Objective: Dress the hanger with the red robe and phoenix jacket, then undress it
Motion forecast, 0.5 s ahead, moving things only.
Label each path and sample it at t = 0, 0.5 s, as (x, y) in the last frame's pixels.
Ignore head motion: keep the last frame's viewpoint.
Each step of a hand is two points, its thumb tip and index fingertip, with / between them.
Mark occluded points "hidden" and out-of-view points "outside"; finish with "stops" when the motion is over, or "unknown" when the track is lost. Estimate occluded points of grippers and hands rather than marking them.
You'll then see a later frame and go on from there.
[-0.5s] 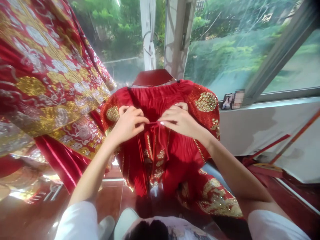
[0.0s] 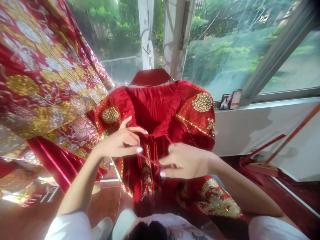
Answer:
left hand: (141, 148)/(134, 155) (144, 134)/(146, 130)
right hand: (158, 163)/(165, 166) (153, 144)/(148, 142)

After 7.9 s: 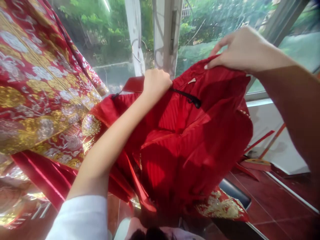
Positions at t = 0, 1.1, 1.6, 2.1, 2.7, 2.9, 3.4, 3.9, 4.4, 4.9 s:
red pleated robe with gold embroidery: (180, 143) (148, 142) (151, 143) (148, 141) (155, 139) (155, 139) (152, 139) (153, 142) (154, 144) (153, 145)
left hand: (165, 80)/(166, 83) (110, 104)/(114, 105) (109, 104)/(110, 110) (118, 90)/(107, 101) (116, 103)/(115, 104) (118, 103)/(113, 108) (115, 104)/(115, 103) (121, 112)/(120, 110) (124, 146)/(144, 139) (149, 142)/(146, 135)

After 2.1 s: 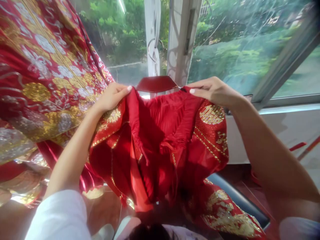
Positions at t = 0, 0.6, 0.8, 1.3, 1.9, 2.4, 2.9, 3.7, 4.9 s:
red pleated robe with gold embroidery: (159, 141) (166, 140) (165, 139) (162, 140) (164, 143) (164, 144) (164, 146) (188, 143) (163, 147)
left hand: (133, 88)/(121, 99) (129, 102)/(128, 102) (131, 102)/(126, 106) (129, 103)/(127, 102) (133, 111)/(132, 108) (134, 145)/(153, 139) (159, 142)/(156, 135) (180, 87)/(177, 85) (133, 94)/(130, 102)

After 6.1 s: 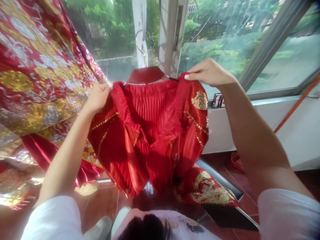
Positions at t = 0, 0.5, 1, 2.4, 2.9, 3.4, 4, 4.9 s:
red pleated robe with gold embroidery: (149, 133) (152, 129) (157, 132) (157, 131) (154, 130) (155, 131) (156, 130) (156, 128)
left hand: (115, 83)/(102, 95) (115, 95)/(113, 93) (116, 93)/(112, 93) unknown
right hand: (182, 79)/(182, 80) (192, 83)/(186, 87) (190, 80)/(191, 89) (186, 86)/(183, 84) (168, 154)/(164, 152) (149, 162)/(150, 161) (150, 158)/(154, 165) (151, 144)/(156, 151)

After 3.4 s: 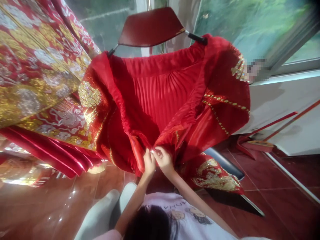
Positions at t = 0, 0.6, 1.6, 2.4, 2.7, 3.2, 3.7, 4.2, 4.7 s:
left hand: (152, 151)/(154, 151) (151, 152)/(153, 153) (154, 143)/(156, 144) (155, 143)/(158, 146) (153, 148)/(156, 151) (148, 137)/(152, 134) (142, 139)/(148, 142) (152, 147)/(156, 148) (153, 130)/(146, 131)
right hand: (153, 151)/(153, 150) (153, 149)/(158, 155) (155, 135)/(161, 143) (151, 123)/(150, 130) (146, 127)/(149, 133) (152, 153)/(154, 161) (157, 135)/(161, 146) (154, 141)/(153, 146) (155, 143)/(153, 148)

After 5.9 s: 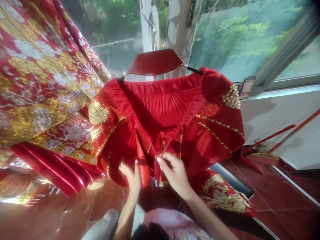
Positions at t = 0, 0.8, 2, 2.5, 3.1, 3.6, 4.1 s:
red pleated robe with gold embroidery: (163, 131) (158, 139) (163, 139) (164, 140) (163, 139) (162, 140) (160, 140)
right hand: (158, 158)/(158, 164) (191, 133)/(181, 132) (177, 131)/(169, 131) (170, 122)/(160, 117) (177, 123)/(175, 128) (179, 118)/(179, 120) (179, 119)/(181, 110)

